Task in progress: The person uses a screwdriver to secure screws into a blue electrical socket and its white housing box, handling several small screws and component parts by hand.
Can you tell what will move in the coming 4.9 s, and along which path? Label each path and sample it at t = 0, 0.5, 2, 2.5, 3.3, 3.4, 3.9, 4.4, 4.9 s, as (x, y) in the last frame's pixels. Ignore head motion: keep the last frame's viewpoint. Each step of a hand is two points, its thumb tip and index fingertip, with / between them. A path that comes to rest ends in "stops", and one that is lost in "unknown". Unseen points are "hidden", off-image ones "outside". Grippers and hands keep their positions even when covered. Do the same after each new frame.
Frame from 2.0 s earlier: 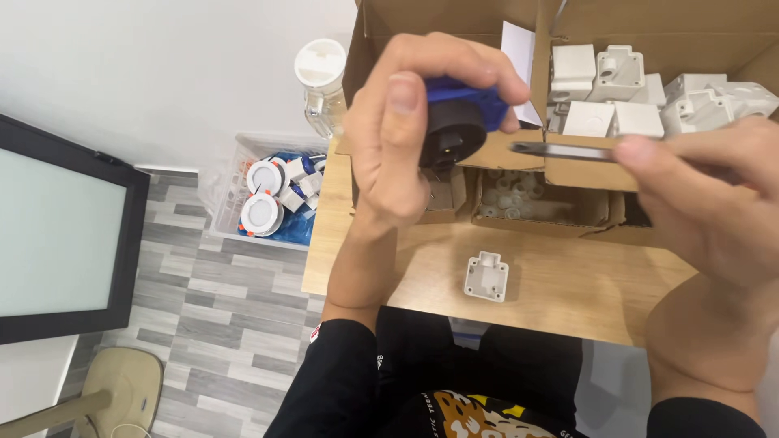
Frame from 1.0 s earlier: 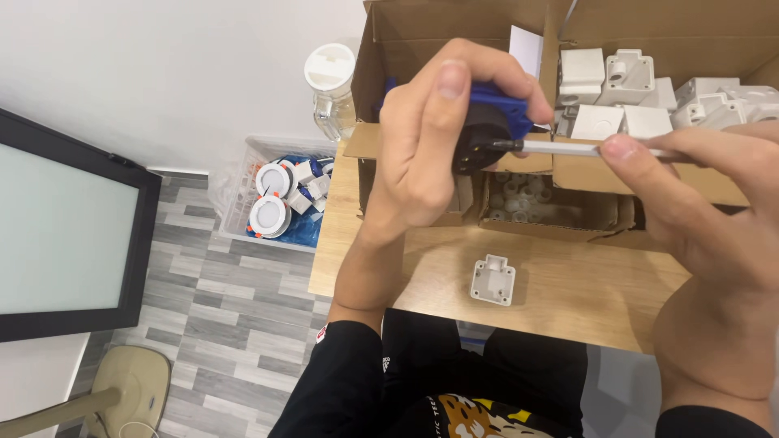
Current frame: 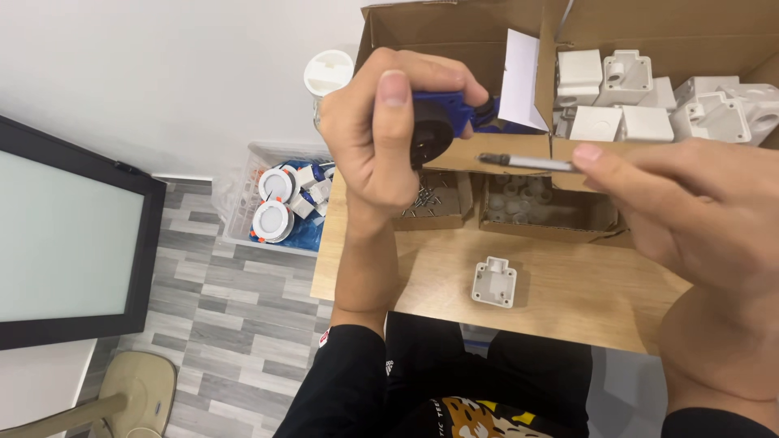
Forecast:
blue and black electrical socket: (433, 124) (468, 137) (472, 132) (470, 105) (463, 121) (476, 126) (482, 110) (485, 110) (445, 119)
screwdriver with orange handle: (584, 168) (570, 170) (567, 176) (575, 153) (583, 162) (580, 163) (595, 152) (561, 160) (554, 183)
left hand: (396, 80)/(457, 88) (431, 89)/(496, 109) (434, 86)/(493, 100) (440, 50)/(488, 84) (433, 66)/(477, 93) (448, 73)/(493, 97) (447, 55)/(506, 83) (457, 66)/(501, 90) (419, 92)/(460, 94)
right hand: (621, 152)/(586, 151) (606, 138)/(564, 147) (576, 153)/(564, 148) (571, 131)/(552, 135) (580, 138)/(573, 140) (580, 137)/(568, 142) (600, 125)/(572, 132) (548, 166)/(535, 144) (549, 198)/(528, 173)

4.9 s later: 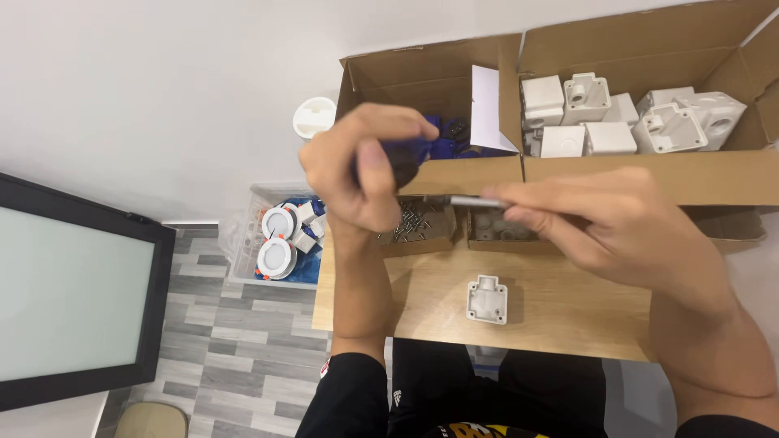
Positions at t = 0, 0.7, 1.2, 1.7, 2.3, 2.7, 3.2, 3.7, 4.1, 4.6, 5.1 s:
blue and black electrical socket: (403, 158) (434, 161) (430, 182) (379, 152) (431, 154) (432, 152) (318, 126) (283, 109) (319, 120) (359, 118) (408, 123)
screwdriver with orange handle: (517, 204) (547, 177) (526, 210) (555, 174) (531, 184) (527, 185) (618, 138) (750, 112) (737, 122) (678, 153) (665, 163)
left hand: (375, 139)/(417, 136) (403, 122)/(449, 136) (408, 163)/(448, 165) (338, 123)/(386, 124) (390, 113)/(441, 129) (394, 124)/(440, 123) (268, 128)/(307, 95) (258, 147)/(249, 66) (312, 161)/(288, 64) (363, 173)/(344, 54) (445, 182)/(378, 62)
right hand: (515, 218)/(494, 197) (532, 163)/(516, 149) (522, 222)/(497, 199) (550, 166)/(537, 147) (521, 167)/(503, 164) (513, 185)/(493, 170) (604, 141)/(592, 115) (740, 120)/(716, 94) (725, 131)/(719, 102) (662, 143)/(657, 126) (652, 161)/(650, 136)

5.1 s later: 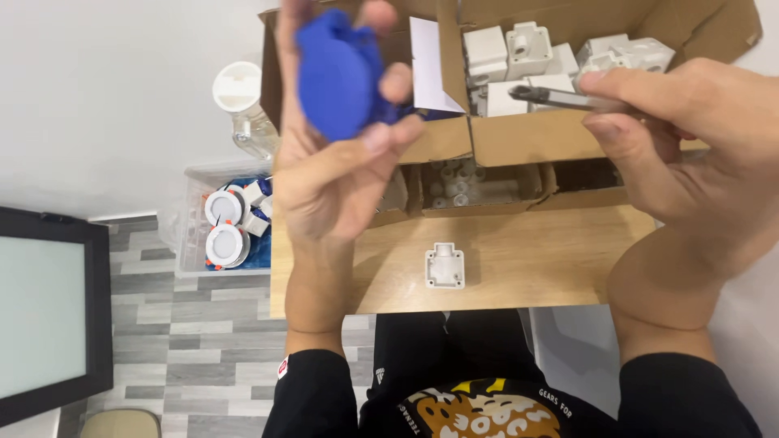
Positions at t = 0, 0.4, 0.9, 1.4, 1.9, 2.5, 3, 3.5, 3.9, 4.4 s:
blue and black electrical socket: (341, 75) (404, 77) (460, 85) (481, 100) (472, 100) (468, 93) (468, 95) (459, 101) (458, 133) (461, 135)
screwdriver with orange handle: (615, 106) (604, 140) (538, 173) (549, 157) (546, 140) (553, 77) (547, 90) (559, 134) (548, 180) (553, 186)
left hand: (390, 143)/outside (368, 105)/(366, 9) (428, 65)/(479, 35) (443, 69)/(502, 56) (427, 65)/(468, 103) (434, 51)/(478, 118) (443, 51)/(470, 117) (422, 55)/(467, 115) (412, 75)/(472, 106) (430, 116)/(474, 117)
right hand: (602, 105)/(600, 77) (537, 118)/(574, 75) (455, 183)/(501, 80) (461, 162)/(502, 60) (464, 138)/(491, 62) (548, 47)/(593, 88) (568, 30)/(573, 66) (500, 134)/(497, 66) (450, 182)/(487, 103) (456, 166)/(493, 114)

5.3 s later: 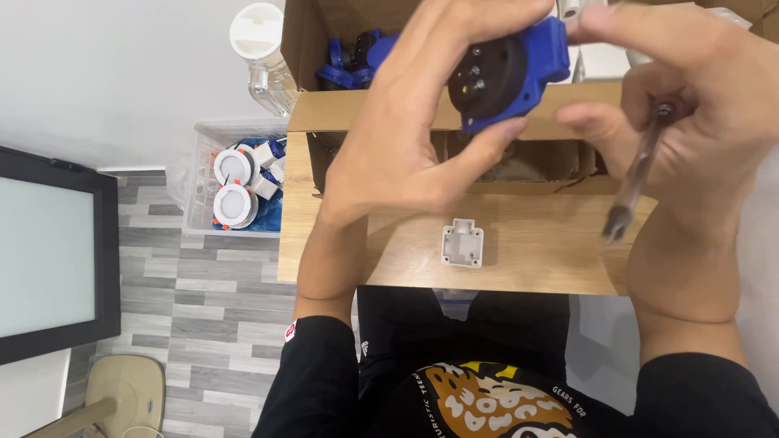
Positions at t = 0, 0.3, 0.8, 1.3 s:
left hand: (519, 111)/(540, 13) (495, 109)/(539, 26) (536, 165)/(524, 9) (516, 103)/(512, 13)
right hand: (564, 117)/(595, 19) (560, 88)/(585, 13) (556, 87)/(584, 37) (561, 96)/(579, 12)

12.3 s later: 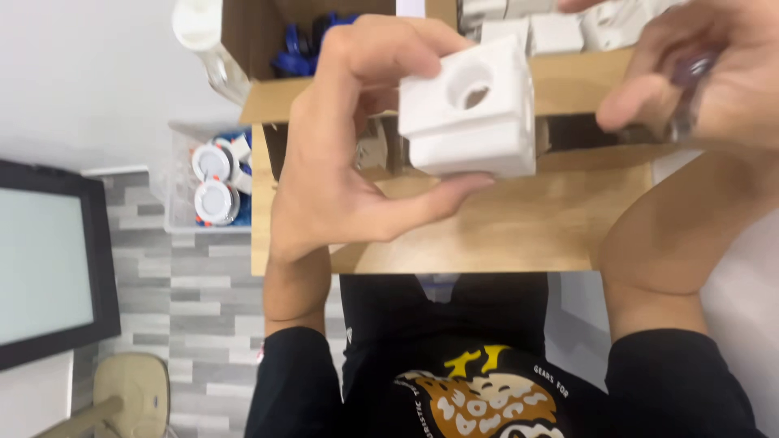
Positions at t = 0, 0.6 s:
screwdriver with orange handle: (691, 79) (607, 127)
left hand: (491, 177)/(433, 64) (473, 134)/(481, 38)
right hand: (589, 105)/(617, 72) (491, 113)/(518, 21)

